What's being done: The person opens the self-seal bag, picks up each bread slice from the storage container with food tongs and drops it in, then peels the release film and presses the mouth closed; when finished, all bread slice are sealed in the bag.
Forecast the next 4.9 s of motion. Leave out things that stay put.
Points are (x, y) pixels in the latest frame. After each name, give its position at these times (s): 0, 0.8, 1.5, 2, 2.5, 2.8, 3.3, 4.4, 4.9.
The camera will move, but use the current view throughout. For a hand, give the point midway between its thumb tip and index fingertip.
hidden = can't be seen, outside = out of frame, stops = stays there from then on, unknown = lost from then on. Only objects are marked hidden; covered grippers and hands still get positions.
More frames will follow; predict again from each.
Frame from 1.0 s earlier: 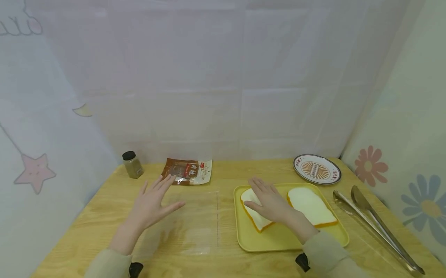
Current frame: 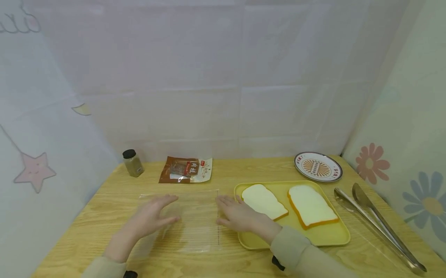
left hand: (174, 208) (177, 219) (177, 222) (177, 225) (178, 222) (178, 218) (178, 218) (181, 208) (178, 211)
right hand: (210, 210) (206, 218) (205, 221) stops

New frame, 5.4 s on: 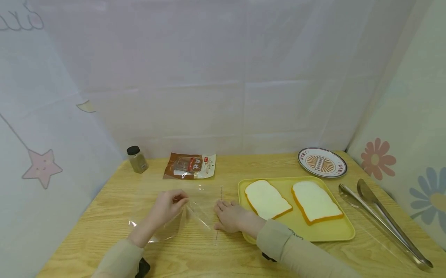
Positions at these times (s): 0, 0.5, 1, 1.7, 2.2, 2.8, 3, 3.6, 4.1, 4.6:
left hand: (182, 200) (186, 212) (185, 214) (184, 211) (184, 208) (187, 203) (183, 199) (173, 193) (178, 202) (177, 203)

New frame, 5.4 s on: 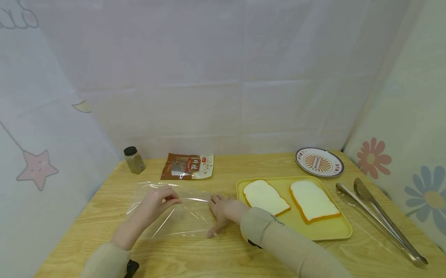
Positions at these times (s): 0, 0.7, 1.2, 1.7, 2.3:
right hand: (202, 218) (203, 216) (207, 209) (236, 188) (309, 187)

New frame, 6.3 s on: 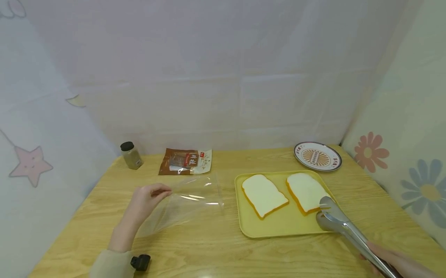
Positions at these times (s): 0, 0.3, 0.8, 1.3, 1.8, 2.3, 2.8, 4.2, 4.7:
metal food tongs: (355, 237) (351, 235) (342, 232) (343, 232) (335, 218) (332, 214) (336, 213) (278, 198) (262, 196)
white bread slice with orange crust: (309, 192) (309, 192) (307, 189) (308, 190) (309, 189) (309, 189) (309, 188) (240, 196) (225, 197)
right hand: (356, 250) (350, 250) (341, 245) (338, 242) (328, 225) (324, 219) (328, 219) (279, 203) (263, 200)

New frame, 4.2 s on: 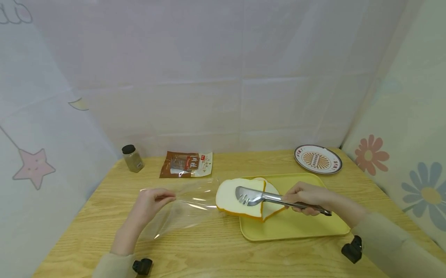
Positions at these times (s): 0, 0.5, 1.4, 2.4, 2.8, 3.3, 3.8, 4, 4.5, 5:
metal food tongs: (279, 200) (263, 199) (240, 199) (216, 204) (211, 204) (208, 205) (210, 203) (211, 202) (217, 202) (228, 201)
white bread slice with orange crust: (241, 198) (226, 199) (205, 203) (182, 206) (179, 205) (177, 207) (177, 208) stops
right hand: (279, 206) (264, 203) (241, 203) (217, 207) (210, 207) (208, 208) (210, 207) (212, 206) (217, 205) (227, 204)

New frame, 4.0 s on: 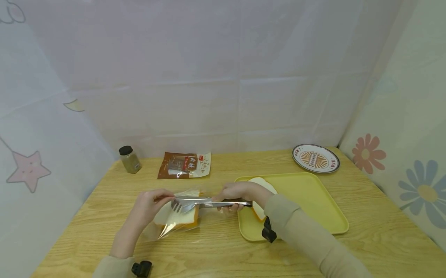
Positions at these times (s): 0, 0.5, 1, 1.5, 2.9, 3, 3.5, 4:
metal food tongs: (210, 203) (216, 202) (226, 202) (246, 199) (322, 232) (322, 234) (320, 238) (316, 234)
right hand: (210, 207) (216, 205) (226, 205) (246, 202) (321, 242) (322, 245) (320, 249) (313, 244)

